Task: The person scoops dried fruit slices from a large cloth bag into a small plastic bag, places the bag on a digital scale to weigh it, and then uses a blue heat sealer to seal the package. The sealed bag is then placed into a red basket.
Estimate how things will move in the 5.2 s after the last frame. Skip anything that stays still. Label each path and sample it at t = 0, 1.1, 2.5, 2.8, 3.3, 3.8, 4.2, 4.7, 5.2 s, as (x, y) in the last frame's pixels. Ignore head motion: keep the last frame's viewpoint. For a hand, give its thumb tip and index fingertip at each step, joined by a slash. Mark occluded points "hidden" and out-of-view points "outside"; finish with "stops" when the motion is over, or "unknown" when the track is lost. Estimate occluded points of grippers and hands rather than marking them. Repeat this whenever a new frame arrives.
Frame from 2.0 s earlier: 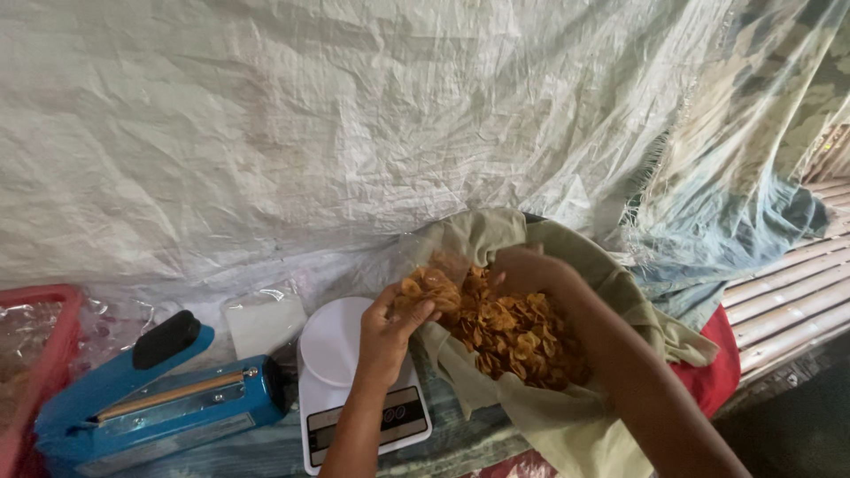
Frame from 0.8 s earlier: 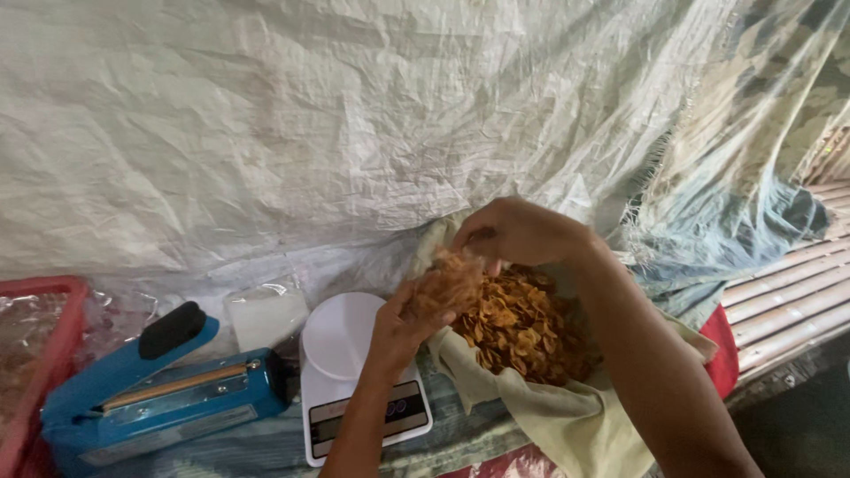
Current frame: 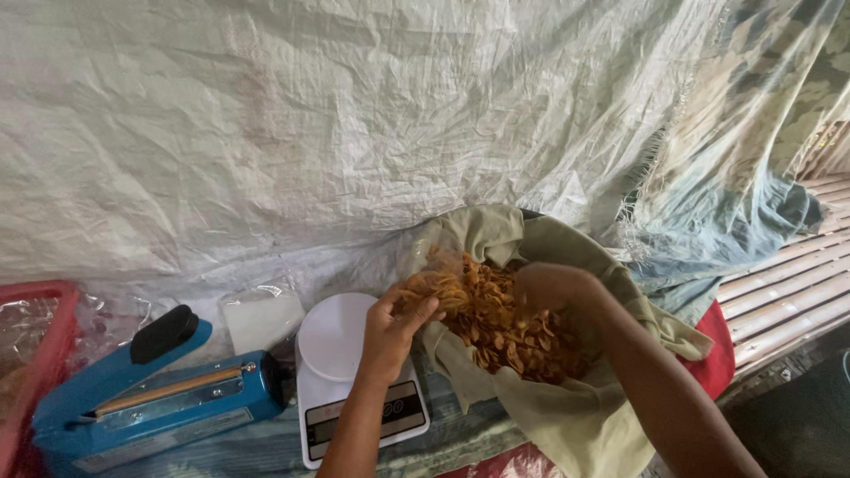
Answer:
small clear plastic bag of fruit slices: (436, 287) (440, 278) (418, 284) (420, 282) (422, 286) (427, 286) (431, 286) (436, 289) (417, 279)
left hand: (433, 299)/(429, 282) (444, 320)/(414, 267) (420, 298)/(412, 274) (424, 296)/(416, 273) (428, 301)/(420, 276) (431, 302)/(423, 278) (434, 303)/(424, 277) (443, 311)/(430, 278) (415, 295)/(406, 272)
right hand: (520, 318)/(518, 314) (453, 243)/(440, 243) (496, 325)/(460, 286) (522, 277)/(506, 278) (502, 296)/(500, 292) (517, 290)/(515, 294) (512, 264)/(514, 268) (449, 252)/(452, 247) (460, 233)/(454, 233)

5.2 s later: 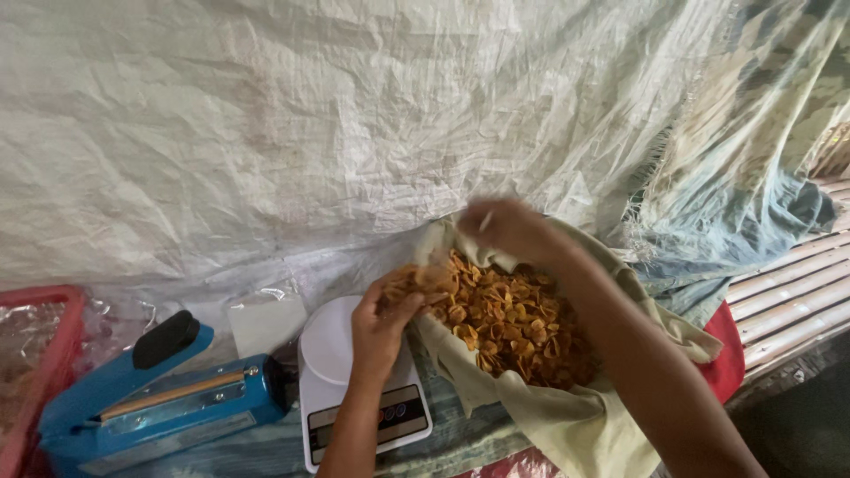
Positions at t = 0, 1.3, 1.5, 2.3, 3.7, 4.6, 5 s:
right hand: (464, 234)/(458, 233) (452, 285)/(435, 255) (448, 294)/(440, 264) (527, 278)/(500, 266) (456, 232)/(456, 230) (497, 265)/(496, 264) (478, 231)/(468, 218)

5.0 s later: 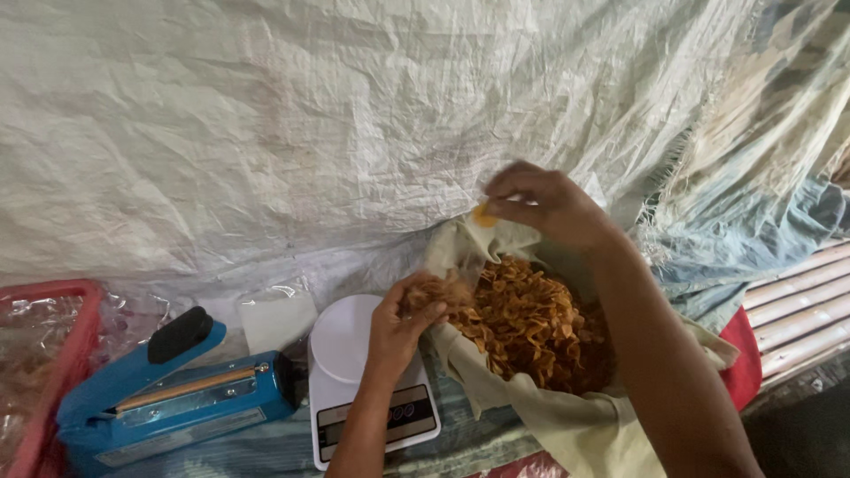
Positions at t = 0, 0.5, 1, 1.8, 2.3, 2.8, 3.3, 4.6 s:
small clear plastic bag of fruit slices: (440, 292) (429, 275) (343, 324) (348, 332) (348, 332) (342, 331) (338, 329) (350, 321)
left hand: (441, 305)/(431, 275) (367, 277)/(387, 265) (291, 285)/(296, 271) (307, 289)/(311, 275) (310, 290)/(311, 276) (306, 295)/(309, 281) (303, 300)/(307, 285) (307, 306)/(311, 291)
right hand: (492, 230)/(483, 217) (434, 245)/(424, 244) (351, 298)/(341, 293) (436, 212)/(442, 234) (417, 240)/(418, 235) (364, 362)/(361, 356) (364, 354)/(361, 349) (386, 340)/(393, 330)

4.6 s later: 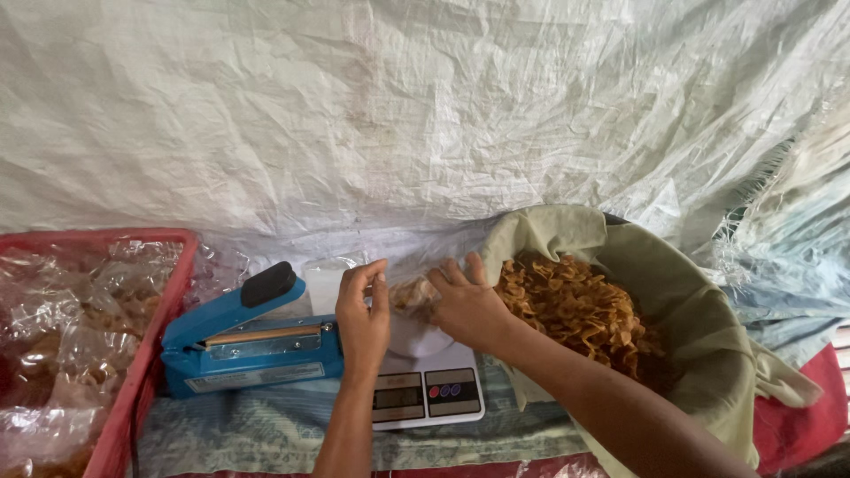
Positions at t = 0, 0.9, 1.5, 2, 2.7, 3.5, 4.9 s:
small clear plastic bag of fruit slices: (414, 296) (406, 295) (414, 298) (414, 298) (430, 306) (440, 277) (431, 264)
dried fruit slice: hidden hidden (474, 240) (507, 247) hidden hidden hidden
left hand: (381, 275)/(385, 263) (383, 277)/(389, 265) (381, 275)/(384, 262) (383, 277)/(386, 266) (411, 333)/(414, 329) (420, 281)/(410, 275) (441, 282)/(431, 257)
right hand: (445, 320)/(452, 312) (424, 330)/(423, 306) (472, 238)/(474, 248) (511, 255)/(517, 251) (456, 324)/(443, 321) (457, 253)/(460, 255) (447, 243)/(438, 208)

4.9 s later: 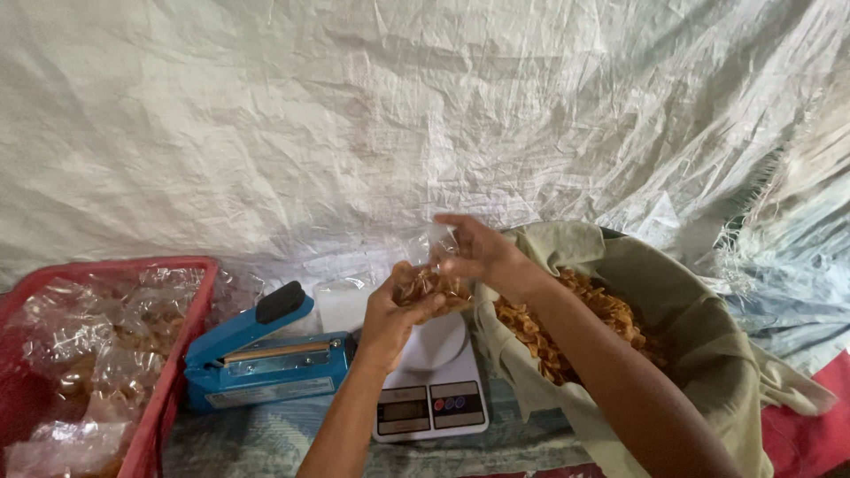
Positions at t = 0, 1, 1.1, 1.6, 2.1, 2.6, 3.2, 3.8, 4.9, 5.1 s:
left hand: (439, 298)/(432, 274) (399, 262)/(408, 258) (394, 260)/(407, 261) (396, 263)/(402, 263) (411, 268)/(403, 264) (402, 264)/(409, 263) (414, 264)/(410, 262) (420, 277)/(387, 243) (404, 267)/(375, 243) (410, 273)/(377, 237)
right hand: (443, 261)/(434, 228) (450, 250)/(441, 251) (450, 249)/(442, 251) (452, 245)/(430, 248) (441, 252)/(435, 265) (452, 241)/(440, 254) (453, 244)/(448, 250) (449, 251)/(450, 253) (453, 248)/(449, 251) (456, 245)/(449, 247)

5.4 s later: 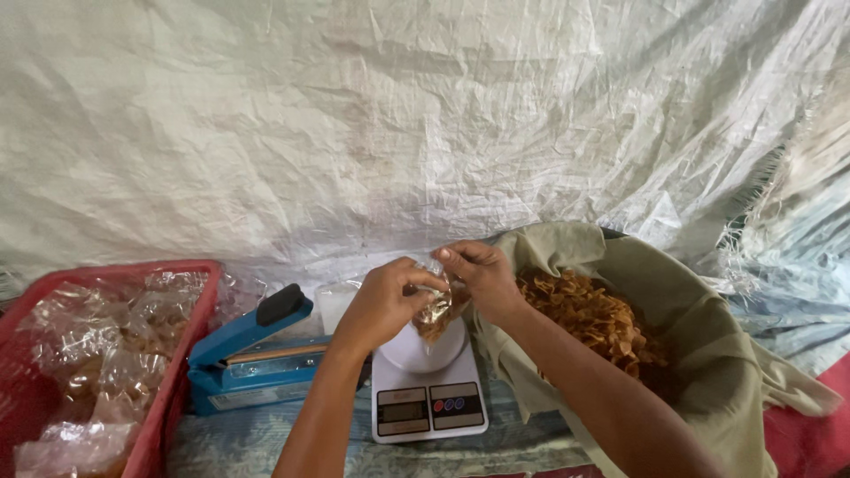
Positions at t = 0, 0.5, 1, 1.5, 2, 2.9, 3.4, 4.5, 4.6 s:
small clear plastic bag of fruit slices: (437, 305) (407, 298) (343, 321) (289, 343) (289, 344) (286, 348) (284, 346) (275, 362) (275, 363)
left hand: (433, 302)/(441, 287) (402, 288)/(387, 260) (346, 344)/(305, 328) (297, 365)/(240, 362) (300, 358)/(251, 350) (292, 366)/(245, 362) (293, 370)/(236, 367) stops
right hand: (446, 248)/(434, 256) (420, 263)/(386, 294) (330, 299)/(329, 303) (284, 315)/(270, 310) (282, 320)/(268, 313) (286, 340)/(265, 318) (290, 237)/(276, 238) (261, 343)/(240, 334) (261, 344)/(239, 335)

